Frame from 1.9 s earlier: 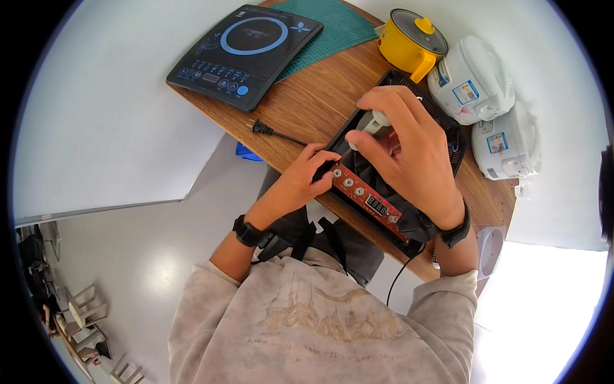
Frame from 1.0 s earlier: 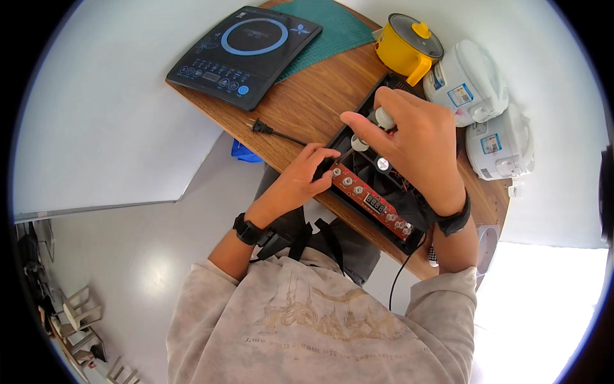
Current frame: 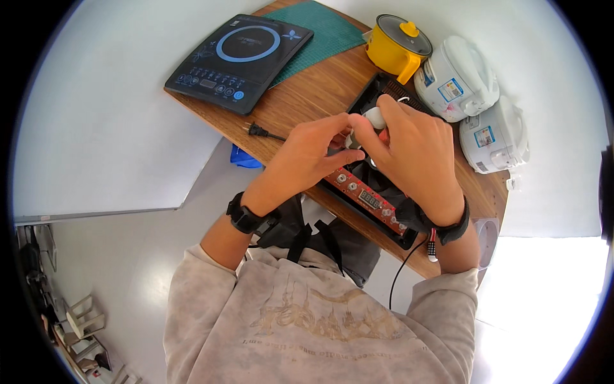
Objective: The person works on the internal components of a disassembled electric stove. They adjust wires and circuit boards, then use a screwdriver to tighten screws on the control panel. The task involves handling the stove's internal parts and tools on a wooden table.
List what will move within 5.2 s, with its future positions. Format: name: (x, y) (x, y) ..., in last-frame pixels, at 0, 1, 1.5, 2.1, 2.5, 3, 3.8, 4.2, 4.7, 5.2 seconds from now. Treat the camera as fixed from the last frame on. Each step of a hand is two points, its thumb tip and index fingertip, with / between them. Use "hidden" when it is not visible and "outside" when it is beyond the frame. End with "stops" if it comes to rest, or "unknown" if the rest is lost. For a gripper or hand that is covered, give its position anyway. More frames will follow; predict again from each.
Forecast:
grey and white handled screwdriver: (363, 127) (384, 142) (383, 137) (387, 137) (378, 134) (356, 126) (351, 156) (360, 136) (364, 133) (367, 135)
left hand: (360, 156)/(357, 130) (340, 156)/(347, 152) (339, 158)/(346, 153) (346, 161)/(349, 155) (336, 172)/(339, 148) (323, 172)/(313, 132) (315, 183)/(309, 154) (314, 172)/(308, 143) (315, 166)/(309, 139) (318, 166)/(312, 139)
right hand: (354, 125)/(384, 125) (393, 148)/(397, 127) (394, 138)/(396, 121) (402, 137)/(398, 120) (391, 135)/(386, 118) (356, 128)/(368, 105) (346, 152)/(371, 140) (379, 143)/(382, 125) (386, 141)/(382, 126) (389, 145)/(385, 130)

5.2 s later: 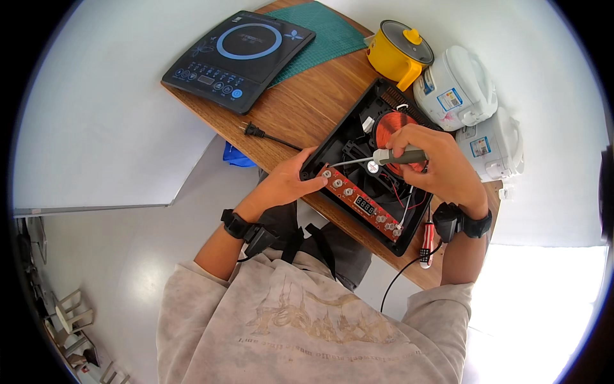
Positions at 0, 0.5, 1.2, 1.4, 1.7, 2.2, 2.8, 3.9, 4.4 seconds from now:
grey and white handled screwdriver: (383, 156) (379, 160) (369, 153) (359, 140) (344, 123) (320, 114) (333, 129) (434, 139) (432, 137)
left hand: (325, 180)/(319, 150) (323, 182)/(315, 152) (320, 183)/(315, 152) (316, 184)/(312, 152) (307, 182)/(305, 151) (301, 173)/(298, 144) (305, 173)/(301, 145) (368, 175)/(360, 144) (367, 173)/(360, 143)
right hand: (404, 167)/(402, 153) (401, 170)/(400, 157) (396, 160)/(387, 151) (384, 143)/(374, 133) (367, 122)/(354, 114) (340, 110)/(327, 104) (332, 120)/(343, 115) (436, 142)/(443, 126) (435, 137)/(443, 127)

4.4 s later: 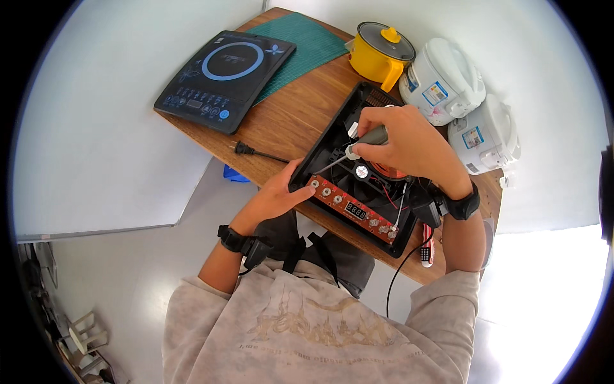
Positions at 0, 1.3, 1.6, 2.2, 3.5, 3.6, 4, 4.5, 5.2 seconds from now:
grey and white handled screwdriver: (356, 150) (336, 159) (406, 174) (489, 226) (532, 252) (529, 255) (528, 245) (519, 236) (492, 171)
left hand: (313, 189)/(309, 161) (309, 195)/(303, 163) (322, 204)/(319, 163) (401, 206)/(409, 190) (496, 209)/(497, 201) (502, 214)/(503, 207) (518, 226)/(518, 221) (504, 210)/(502, 209) (457, 177)/(464, 165)
right hand: (357, 150)/(369, 138) (332, 149)/(354, 141) (428, 165)/(433, 169) (503, 235)/(495, 239) (525, 251)/(528, 247) (525, 250)/(526, 249) (527, 247)/(527, 244) (517, 236)/(518, 236) (490, 173)/(489, 170)

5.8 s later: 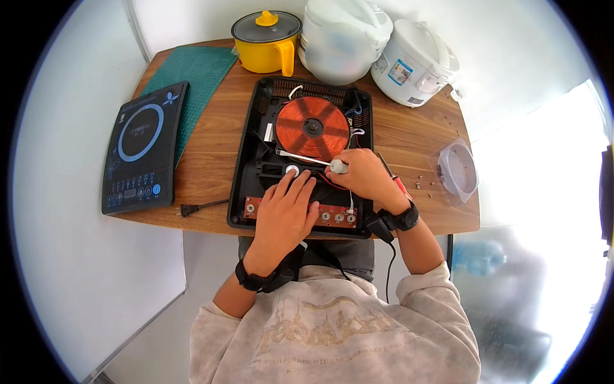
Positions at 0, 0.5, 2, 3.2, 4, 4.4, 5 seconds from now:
grey and white handled screwdriver: (332, 165) (317, 175) (354, 188) (327, 205) (302, 187) (314, 188) (342, 183)
left hand: (312, 204)/(313, 180) (302, 211)/(301, 188) (301, 220)/(310, 203) (300, 224)/(307, 207) (295, 222)/(302, 206) (298, 222)/(307, 206) (311, 223)/(320, 207)
right hand: (329, 175)/(333, 169) (316, 186)/(322, 177) (370, 194)/(374, 175) (348, 206)/(339, 190) (310, 181)/(285, 153) (317, 187)/(293, 164) (337, 181)/(342, 162)

